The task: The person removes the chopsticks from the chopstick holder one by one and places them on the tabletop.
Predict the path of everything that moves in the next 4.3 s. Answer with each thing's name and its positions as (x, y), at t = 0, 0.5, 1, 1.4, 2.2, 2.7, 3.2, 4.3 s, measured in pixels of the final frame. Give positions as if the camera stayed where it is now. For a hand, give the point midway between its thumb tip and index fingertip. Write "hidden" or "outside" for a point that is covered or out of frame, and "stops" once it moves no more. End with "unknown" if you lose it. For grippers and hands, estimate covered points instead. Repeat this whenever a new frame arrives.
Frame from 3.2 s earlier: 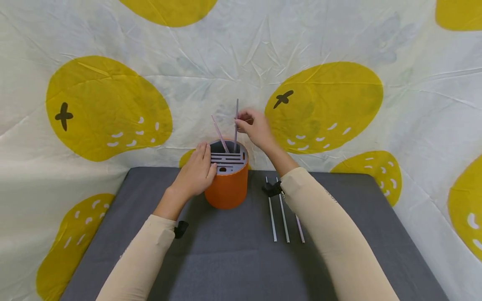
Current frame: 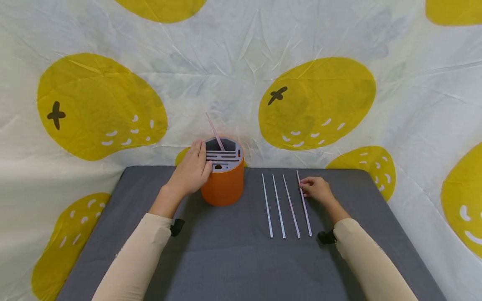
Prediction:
right hand: (306, 185) (302, 186) (303, 187) (302, 188) (291, 172) (267, 155) (241, 140) (221, 138)

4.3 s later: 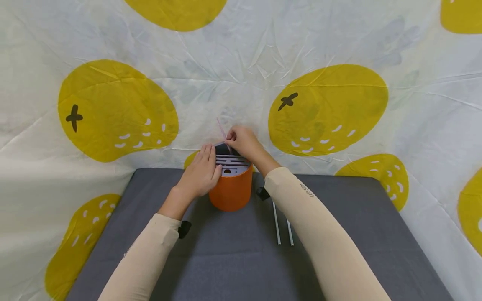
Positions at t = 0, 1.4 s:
pink chopstick: (225, 137) (239, 137)
right hand: (231, 142) (246, 130)

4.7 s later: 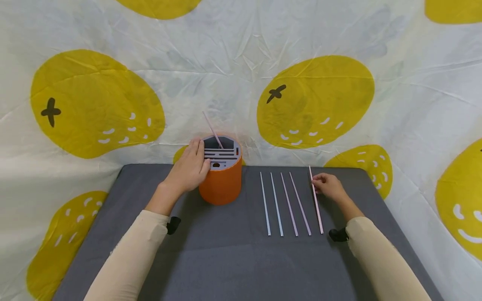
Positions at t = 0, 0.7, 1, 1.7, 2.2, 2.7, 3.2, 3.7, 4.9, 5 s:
right hand: (318, 181) (314, 187) (314, 188) (313, 184) (302, 169) (279, 151) (247, 135) (224, 128) (217, 127) (218, 125)

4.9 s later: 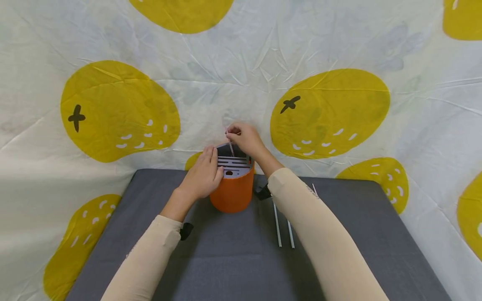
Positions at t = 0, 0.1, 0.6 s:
pink chopstick: (230, 140) (232, 138) (245, 126)
right hand: (231, 135) (232, 133) (248, 117)

